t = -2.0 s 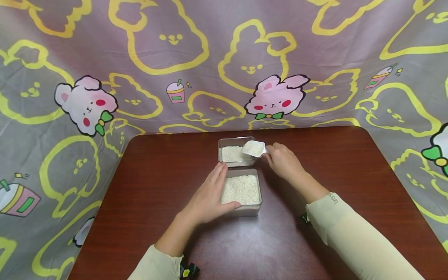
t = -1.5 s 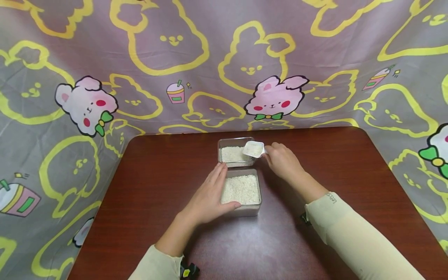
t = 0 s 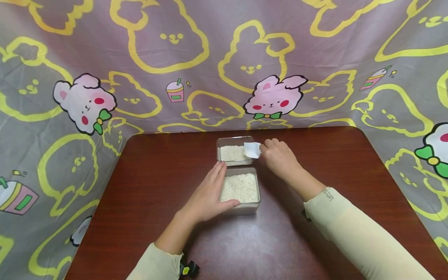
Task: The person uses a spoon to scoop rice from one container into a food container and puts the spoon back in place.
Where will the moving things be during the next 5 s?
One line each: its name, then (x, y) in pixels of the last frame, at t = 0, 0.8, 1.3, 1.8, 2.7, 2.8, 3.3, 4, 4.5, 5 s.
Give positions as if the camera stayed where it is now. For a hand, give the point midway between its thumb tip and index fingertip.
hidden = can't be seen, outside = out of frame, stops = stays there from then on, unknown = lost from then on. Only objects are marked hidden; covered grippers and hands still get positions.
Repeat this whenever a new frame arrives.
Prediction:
white plastic scoop: (253, 149) (254, 150) (256, 145) (256, 143) (246, 186) (246, 190) (243, 192) (234, 184) (234, 188) (236, 190)
right hand: (265, 150) (265, 151) (266, 153) (266, 149) (259, 190) (259, 192) (255, 186) (245, 185) (244, 194) (247, 196)

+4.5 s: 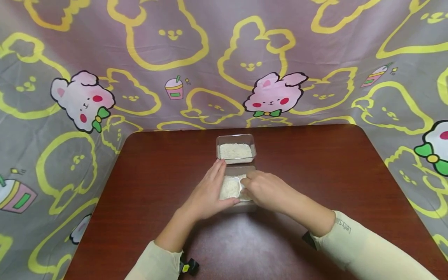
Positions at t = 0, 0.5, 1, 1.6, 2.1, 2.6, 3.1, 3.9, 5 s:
white plastic scoop: (234, 186) (236, 188) (239, 186) (244, 184) (246, 180) (247, 162) (246, 142) (243, 145) (253, 139)
right hand: (244, 192) (247, 194) (249, 191) (257, 190) (260, 186) (261, 169) (255, 146) (253, 146) (264, 146)

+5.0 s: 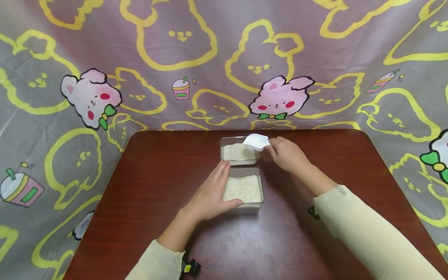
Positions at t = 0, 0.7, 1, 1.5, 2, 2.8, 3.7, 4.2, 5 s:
white plastic scoop: (258, 142) (252, 181) (249, 187) (244, 186) (242, 186) (239, 185) (250, 181) (254, 162) (242, 150)
right hand: (268, 149) (266, 180) (264, 181) (257, 190) (247, 189) (252, 190) (264, 184) (266, 166) (251, 153)

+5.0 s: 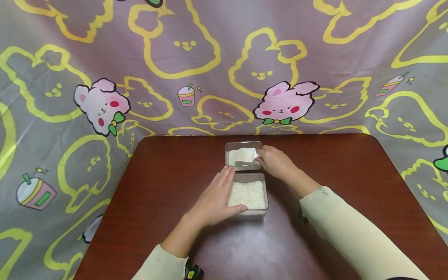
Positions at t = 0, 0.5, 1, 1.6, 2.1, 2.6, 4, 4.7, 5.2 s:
white plastic scoop: (247, 156) (246, 156) (258, 154) (265, 150) (259, 174) (250, 185) (241, 190) (242, 193) (248, 190)
right hand: (256, 158) (255, 157) (270, 153) (277, 157) (273, 176) (264, 181) (250, 193) (252, 198) (260, 194)

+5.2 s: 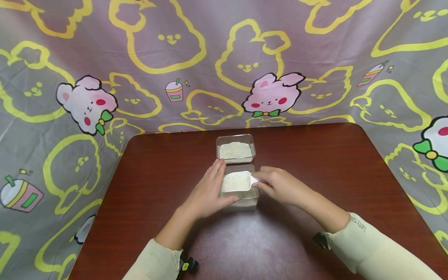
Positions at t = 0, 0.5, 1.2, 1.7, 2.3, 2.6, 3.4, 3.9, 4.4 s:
white plastic scoop: (239, 181) (245, 178) (249, 159) (243, 143) (236, 146) (235, 146) (240, 144) (249, 141) (250, 142)
right hand: (250, 184) (258, 180) (261, 162) (252, 147) (246, 151) (244, 151) (250, 146) (260, 139) (260, 147)

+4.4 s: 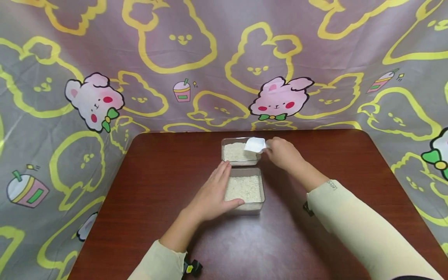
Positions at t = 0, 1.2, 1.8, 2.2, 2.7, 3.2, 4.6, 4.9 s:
white plastic scoop: (256, 145) (248, 183) (241, 189) (238, 189) (241, 187) (250, 184) (253, 162) (253, 146)
right hand: (266, 151) (262, 180) (249, 189) (248, 195) (254, 191) (262, 188) (267, 164) (264, 149)

